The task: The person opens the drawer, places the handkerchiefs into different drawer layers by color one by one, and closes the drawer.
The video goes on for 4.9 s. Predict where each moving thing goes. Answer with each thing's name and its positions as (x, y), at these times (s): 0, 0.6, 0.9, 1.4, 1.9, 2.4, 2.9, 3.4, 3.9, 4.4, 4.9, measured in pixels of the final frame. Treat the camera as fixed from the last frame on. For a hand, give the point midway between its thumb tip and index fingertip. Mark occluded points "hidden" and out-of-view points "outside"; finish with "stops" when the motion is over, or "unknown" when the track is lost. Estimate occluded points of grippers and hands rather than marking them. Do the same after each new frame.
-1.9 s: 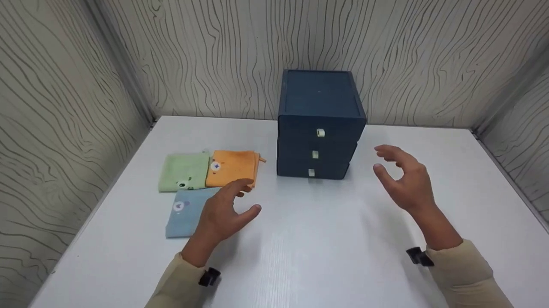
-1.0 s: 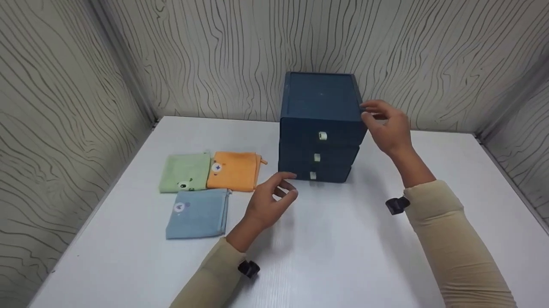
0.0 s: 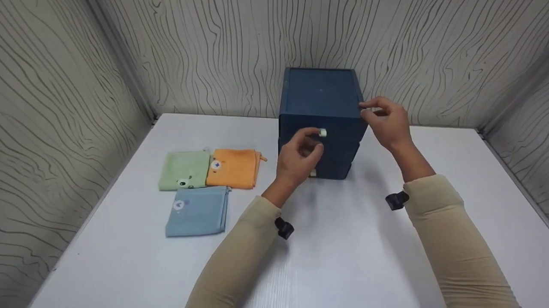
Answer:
dark blue drawer with pale pull tab: (331, 128) (331, 128) (330, 128) (330, 130) (330, 134) (331, 141) (332, 146) (333, 151) (332, 159) (333, 165) (333, 168)
left hand: (327, 147) (332, 140) (331, 141) (330, 144) (331, 149) (331, 155) (333, 160) (333, 166) (333, 174) (334, 180) (334, 183)

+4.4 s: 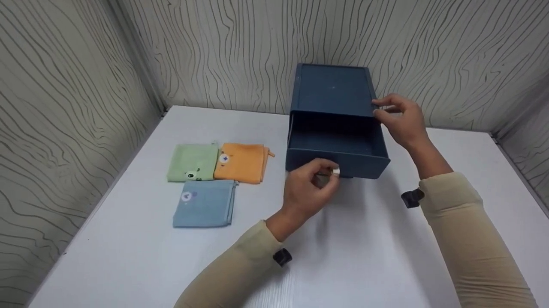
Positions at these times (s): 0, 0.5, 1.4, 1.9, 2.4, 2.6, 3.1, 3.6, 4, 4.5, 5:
left hand: (343, 178) (343, 182) (343, 186) (343, 186) (331, 190) (320, 194) (294, 208) (258, 206) (237, 208) (237, 216) (237, 221)

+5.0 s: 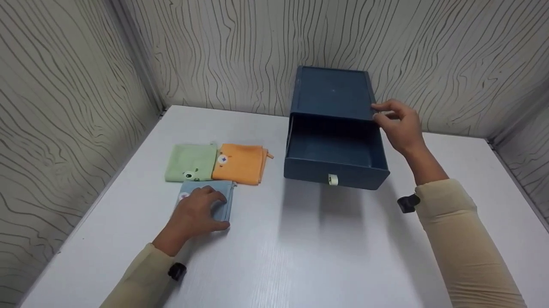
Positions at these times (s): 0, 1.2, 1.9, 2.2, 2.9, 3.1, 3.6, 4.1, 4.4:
folded light blue handkerchief: (215, 206) (213, 196) (216, 197) (216, 192) (207, 179) (210, 181) (220, 170) (238, 148) (247, 128)
left hand: (235, 222) (230, 216) (227, 221) (221, 213) (205, 187) (207, 182) (219, 163) (234, 137) (241, 123)

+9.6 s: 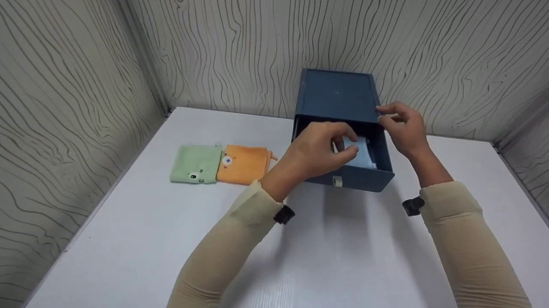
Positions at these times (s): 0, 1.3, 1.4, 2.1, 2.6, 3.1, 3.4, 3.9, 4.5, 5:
dark blue drawer with pale pull tab: (346, 175) (346, 175) (347, 175) (347, 169) (347, 160) (346, 150) (345, 145) (345, 139) (345, 134) (345, 131)
left hand: (361, 155) (347, 193) (346, 194) (346, 185) (346, 175) (346, 165) (345, 159) (346, 153) (345, 148) (346, 145)

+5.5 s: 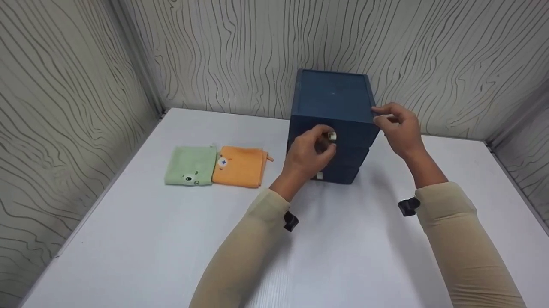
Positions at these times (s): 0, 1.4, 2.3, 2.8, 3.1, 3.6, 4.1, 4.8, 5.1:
dark blue drawer with pale pull tab: (338, 157) (338, 157) (335, 156) (335, 156) (335, 156) (335, 158) (335, 162) (335, 167) (335, 169)
left hand: (340, 148) (333, 168) (333, 166) (333, 168) (333, 168) (333, 170) (334, 173) (334, 179) (334, 182)

